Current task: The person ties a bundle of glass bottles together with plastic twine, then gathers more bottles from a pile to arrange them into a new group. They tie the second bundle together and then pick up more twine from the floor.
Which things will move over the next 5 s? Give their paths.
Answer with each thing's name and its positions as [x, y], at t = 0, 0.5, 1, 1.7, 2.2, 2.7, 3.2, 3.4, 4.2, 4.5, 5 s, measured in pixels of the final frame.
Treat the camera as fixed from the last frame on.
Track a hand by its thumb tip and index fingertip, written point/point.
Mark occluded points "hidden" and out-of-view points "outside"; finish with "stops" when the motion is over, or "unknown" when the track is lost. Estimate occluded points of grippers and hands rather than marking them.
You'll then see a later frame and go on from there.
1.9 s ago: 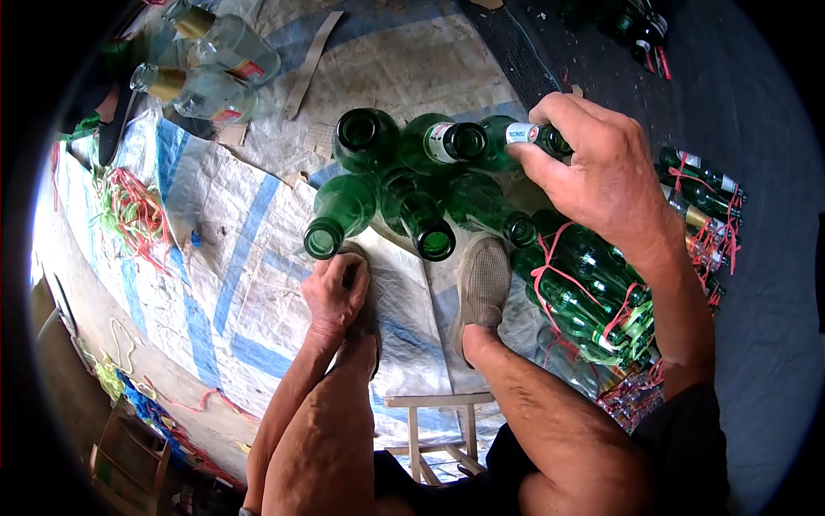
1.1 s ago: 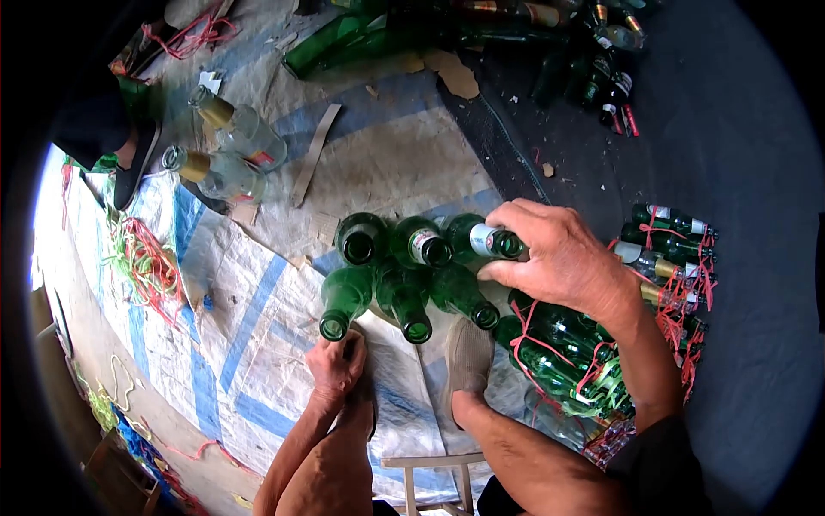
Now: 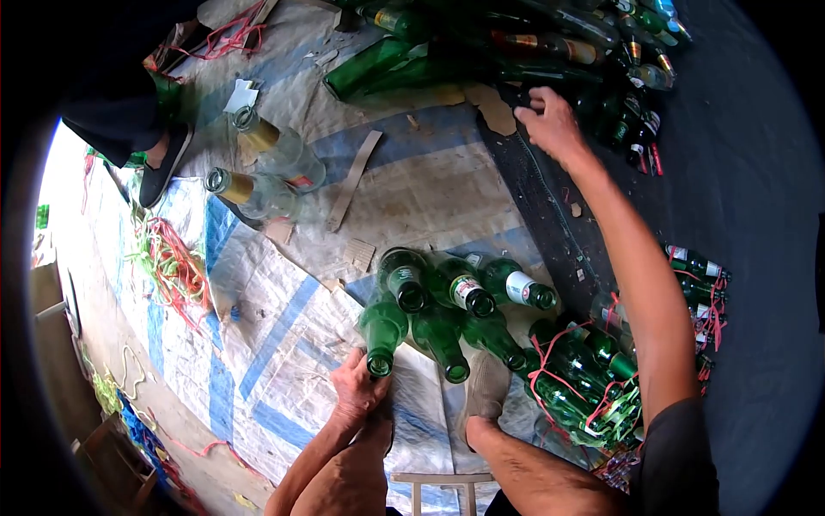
green glass bottle: hidden hidden [477, 63] [492, 66] [527, 91] [478, 185] [435, 209] [427, 221] [417, 226] stops
right hand: [518, 108]/[531, 90] [500, 76]/[517, 56] [500, 72]/[513, 64] [531, 82]/[525, 87] [584, 117]/[574, 119] [554, 177]/[550, 181] [449, 210]/[457, 195] [434, 224]/[444, 207] [419, 247]/[444, 216] [418, 221]/[442, 209] [457, 111]/[451, 73]

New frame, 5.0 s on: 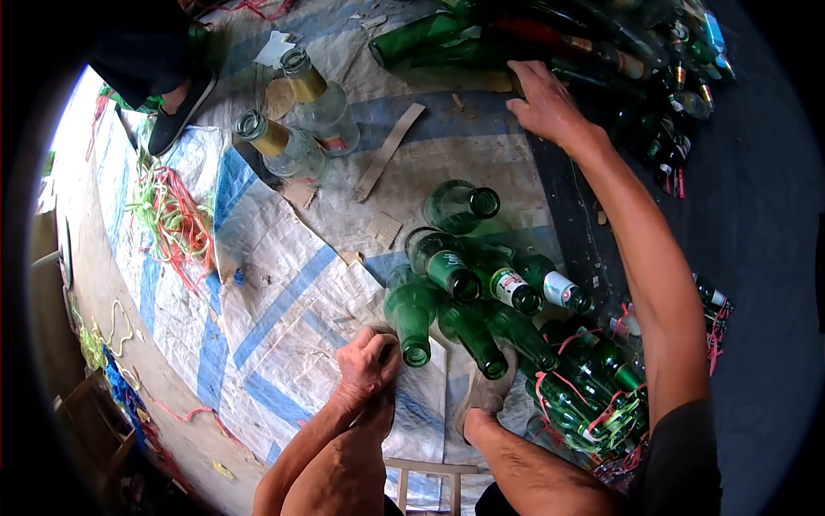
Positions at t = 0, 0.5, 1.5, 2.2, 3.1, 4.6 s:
green glass bottle: [464, 54] [461, 69] [499, 119] [561, 158] [519, 224] [525, 230]
right hand: [511, 99]/[511, 60] [505, 82]/[501, 40] [485, 130]/[468, 102] [554, 165]/[563, 134] [522, 244]/[525, 210] [538, 260]/[520, 192]

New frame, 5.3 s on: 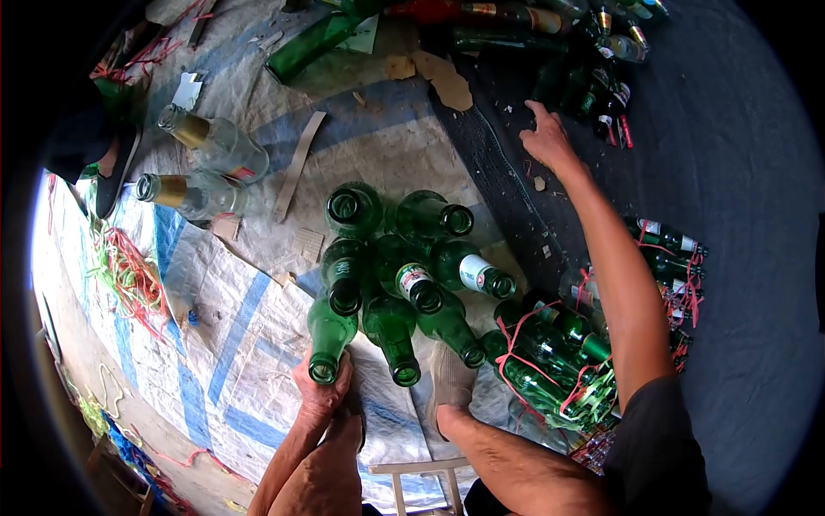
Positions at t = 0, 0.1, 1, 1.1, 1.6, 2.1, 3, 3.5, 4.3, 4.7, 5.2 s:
green glass bottle: [550, 77] [550, 77] [549, 85] [549, 87] [547, 110] [543, 143] [530, 223] [543, 232] [483, 279] [478, 282] [482, 256]
right hand: [524, 130]/[528, 99] [523, 129]/[529, 98] [519, 117]/[522, 108] [521, 121]/[523, 113] [523, 146]/[523, 141] [510, 184]/[513, 173] [512, 272]/[511, 248] [567, 223]/[569, 210] [523, 225]/[529, 207] [514, 222]/[521, 203] [500, 239]/[492, 202]

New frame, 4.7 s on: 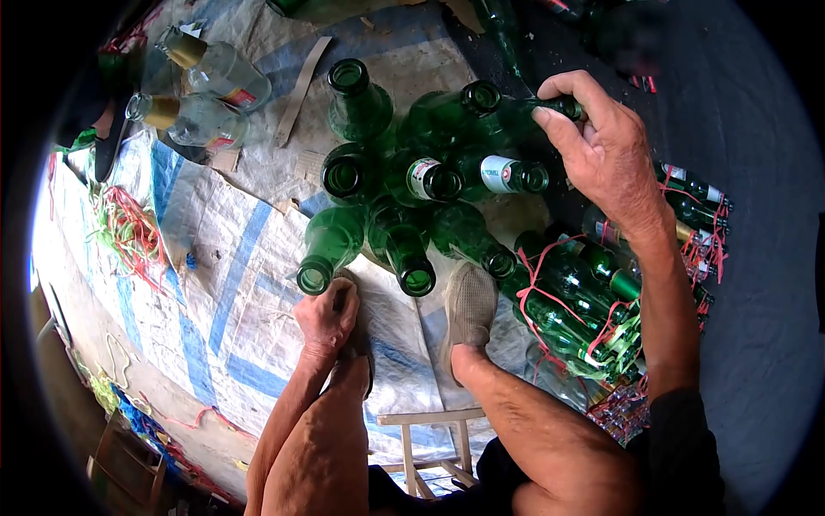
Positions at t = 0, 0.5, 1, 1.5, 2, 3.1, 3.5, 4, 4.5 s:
dark green glass bottle: [504, 35] [504, 35] [504, 35] [504, 35] [504, 35] [504, 35] [499, 12] [541, 66] [586, 239]
left hand: [352, 289]/[349, 284] [352, 288]/[349, 284] [281, 172]/[282, 159] [333, 123]/[348, 107] [332, 129]/[346, 121] [317, 149]/[332, 142] [294, 168]/[311, 160] [305, 271]/[317, 263] [353, 288]/[354, 289]
right hand: [542, 115]/[550, 93] [525, 142]/[515, 104] [494, 158]/[484, 130] [486, 153]/[477, 134] [480, 165]/[471, 127] [489, 146]/[480, 136] [502, 69]/[520, 65] [561, 87]/[565, 104] [632, 202]/[636, 199]

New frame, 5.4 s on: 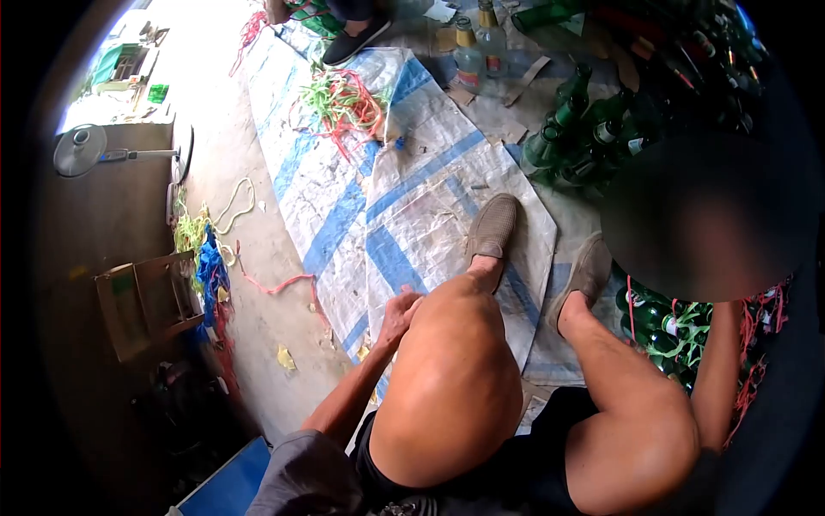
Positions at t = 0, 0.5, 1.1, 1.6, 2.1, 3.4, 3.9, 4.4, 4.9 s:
left hand: [423, 299]/[426, 302] [404, 368]/[406, 367] [395, 400]/[398, 396] [396, 390]/[398, 384] [403, 406]/[405, 399] [402, 403]/[404, 397] [374, 391]/[374, 381] [322, 333]/[314, 321] [321, 298]/[315, 287]
right hand: [695, 207]/[704, 195] [699, 211]/[718, 187] [732, 349]/[733, 326] [642, 471]/[659, 456] [667, 447]/[668, 431] [675, 426]/[678, 410] [674, 422]/[676, 405] [681, 397]/[681, 384] [698, 361]/[696, 361]

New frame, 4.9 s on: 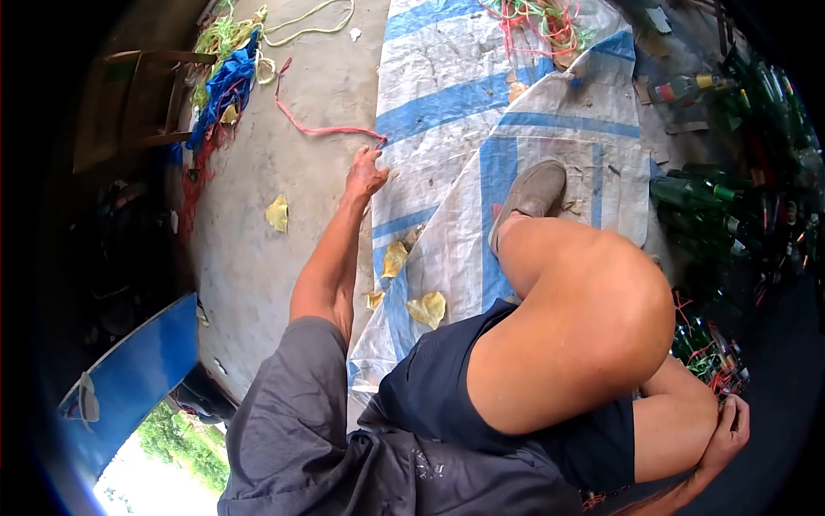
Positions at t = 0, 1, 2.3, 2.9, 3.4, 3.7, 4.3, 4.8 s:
length of red plastic twine: [342, 130] [334, 182] outside [404, 466] [435, 470] [452, 482] outside [483, 501]
left hand: [384, 168]/[379, 152] [430, 259]/[432, 245] [381, 336]/[425, 337] [291, 251]/[303, 247] [302, 252]/[309, 250] [290, 250]/[295, 251] [371, 367]/[403, 378] [433, 429]/[469, 440]
right hand: [733, 399]/[729, 399] [732, 393]/[731, 389] outside outside outside/[689, 514] outside/[704, 507] outside [467, 463]/[481, 442]

